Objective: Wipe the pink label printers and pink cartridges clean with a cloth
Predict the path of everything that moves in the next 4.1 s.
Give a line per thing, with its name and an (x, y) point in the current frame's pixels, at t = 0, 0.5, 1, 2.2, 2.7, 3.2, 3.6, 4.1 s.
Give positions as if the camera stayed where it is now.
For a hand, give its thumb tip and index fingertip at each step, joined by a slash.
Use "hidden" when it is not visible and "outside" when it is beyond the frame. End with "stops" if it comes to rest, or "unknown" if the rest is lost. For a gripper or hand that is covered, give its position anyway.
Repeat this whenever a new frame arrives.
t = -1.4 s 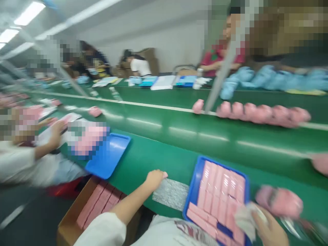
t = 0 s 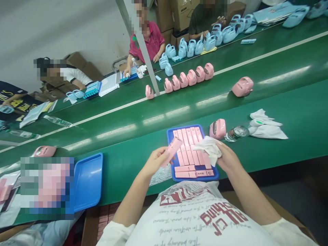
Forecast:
white wiping cloth: (208, 148) (198, 148) (200, 145) (199, 143) (220, 145) (215, 129) (176, 118) (175, 119)
pink label printer with handle: (218, 129) (218, 129) (218, 129) (218, 129) (220, 129) (212, 118) (173, 111) (169, 113)
pink cartridge: (172, 152) (177, 180) hidden (134, 175) (135, 150) (153, 134) (149, 114) (153, 116)
left hand: (170, 152)/(173, 153) (180, 160)/(187, 167) (169, 167)/(181, 165) (157, 151)/(178, 161) (160, 145)/(176, 148) (165, 141)/(165, 138) (157, 121)/(155, 119) (182, 142)/(176, 134)
right hand: (213, 142)/(208, 140) (195, 149)/(192, 145) (204, 139)/(199, 135) (203, 139)/(200, 134) (221, 136)/(225, 130) (208, 118)/(210, 116) (175, 113)/(175, 111) (175, 113)/(175, 112)

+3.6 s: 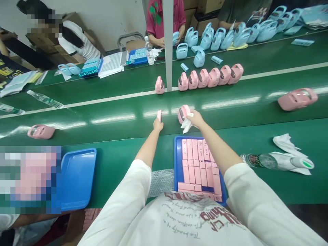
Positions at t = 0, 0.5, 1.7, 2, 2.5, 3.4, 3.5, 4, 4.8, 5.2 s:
white wiping cloth: (187, 124) (186, 124) (222, 174) (222, 176) (227, 180) (221, 184) (221, 185) (211, 176) (206, 176) (228, 188)
pink label printer with handle: (184, 114) (179, 115) (195, 113) stops
pink cartridge: (159, 116) (203, 119) stops
pink cartridge: (184, 150) (185, 147) hidden hidden (158, 159) (170, 207) (169, 211) (180, 204) (192, 188) (228, 178)
left hand: (164, 122)/(160, 118) (189, 152)/(182, 140) (158, 161)/(159, 161) (164, 155)/(165, 155) (155, 164)/(154, 159) (162, 193)/(172, 183) (164, 200)/(173, 185) (161, 186)/(184, 184) (187, 172)/(200, 189) (215, 181)/(212, 178)
right hand: (187, 117)/(187, 114) (188, 118)/(187, 115) (227, 167)/(228, 162) (226, 167)/(227, 163) (235, 175)/(233, 169) (227, 179)/(224, 174) (227, 180)/(224, 173) (218, 181)/(217, 166) (211, 168)/(198, 162) (230, 170)/(227, 169)

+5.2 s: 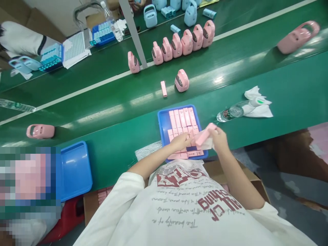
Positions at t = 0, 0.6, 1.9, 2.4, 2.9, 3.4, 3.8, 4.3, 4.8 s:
white wiping cloth: (207, 143) (207, 124) (192, 132) (184, 130) (207, 136) (202, 120) (197, 186) (199, 152) (218, 122)
pink cartridge: (206, 135) (205, 117) stops
pink cartridge: hidden (198, 137) hidden hidden (131, 139) (147, 181) (162, 198) (162, 201) (186, 186)
left hand: (196, 141)/(194, 140) (192, 142)/(190, 125) (140, 140)/(144, 143) (147, 138)/(150, 137) (135, 129)/(138, 133) (138, 158)/(159, 145) (173, 180)/(166, 146) (171, 181)/(164, 148) (166, 147)/(182, 143)
right hand: (206, 128)/(206, 129) (206, 118)/(209, 112) (196, 127)/(191, 123) (188, 124)/(184, 120) (210, 129)/(208, 127) (212, 116)/(208, 107) (178, 167)/(170, 155) (200, 131)/(198, 132) (229, 112)/(226, 99)

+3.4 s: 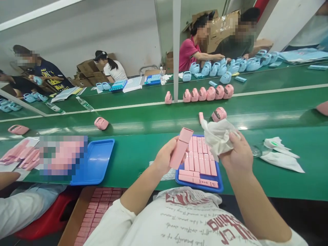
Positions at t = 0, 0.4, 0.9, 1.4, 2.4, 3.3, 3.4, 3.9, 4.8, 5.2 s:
white wiping cloth: (219, 137) (211, 162) (214, 155) (233, 145) (263, 145) (231, 188) (235, 188) (232, 177) (227, 157) (247, 148)
pink cartridge: (181, 148) (189, 156) (189, 157) (202, 155) (239, 145) (231, 170) (232, 170) (230, 158) stops
pink cartridge: (186, 178) hidden hidden hidden hidden hidden hidden (185, 182) (211, 182) (220, 169)
left hand: (175, 139)/(186, 142) (194, 162)/(191, 142) (192, 162)/(188, 145) (192, 141)/(202, 146) (223, 140)/(233, 147) (221, 177)/(221, 176) (209, 178)/(209, 172) (189, 181)/(189, 177) (230, 165)/(224, 160) (234, 159)/(233, 162)
right hand: (227, 133)/(225, 128) (201, 147)/(197, 140) (217, 137)/(215, 141) (242, 137)/(241, 130) (267, 144)/(268, 132) (226, 169)/(224, 172) (228, 169)/(227, 172) (229, 167)/(233, 163) (227, 171)/(218, 155) (252, 142)/(239, 139)

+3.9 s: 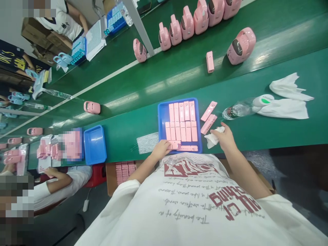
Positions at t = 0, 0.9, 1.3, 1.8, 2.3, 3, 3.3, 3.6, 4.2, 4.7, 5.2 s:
white wiping cloth: (213, 138) (187, 139) (214, 122) (201, 156) (203, 134) (196, 142) (197, 134) (192, 128) (203, 121) hidden hidden
pink cartridge: (173, 147) (183, 156) (190, 145) (178, 136) (175, 135) hidden hidden hidden (148, 131) (166, 148) (172, 144)
left hand: (171, 150)/(172, 146) (188, 148)/(189, 138) (185, 148)/(194, 142) (173, 126)/(187, 132) (169, 126)/(184, 131) unknown
right hand: (211, 130)/(218, 123) (184, 155)/(177, 138) (219, 115)/(209, 110) (201, 157)/(189, 150) (200, 138)/(194, 120) (194, 144)/(190, 141) (194, 136)/(193, 132) (192, 131)/(190, 128) (209, 117)/(204, 110) unknown

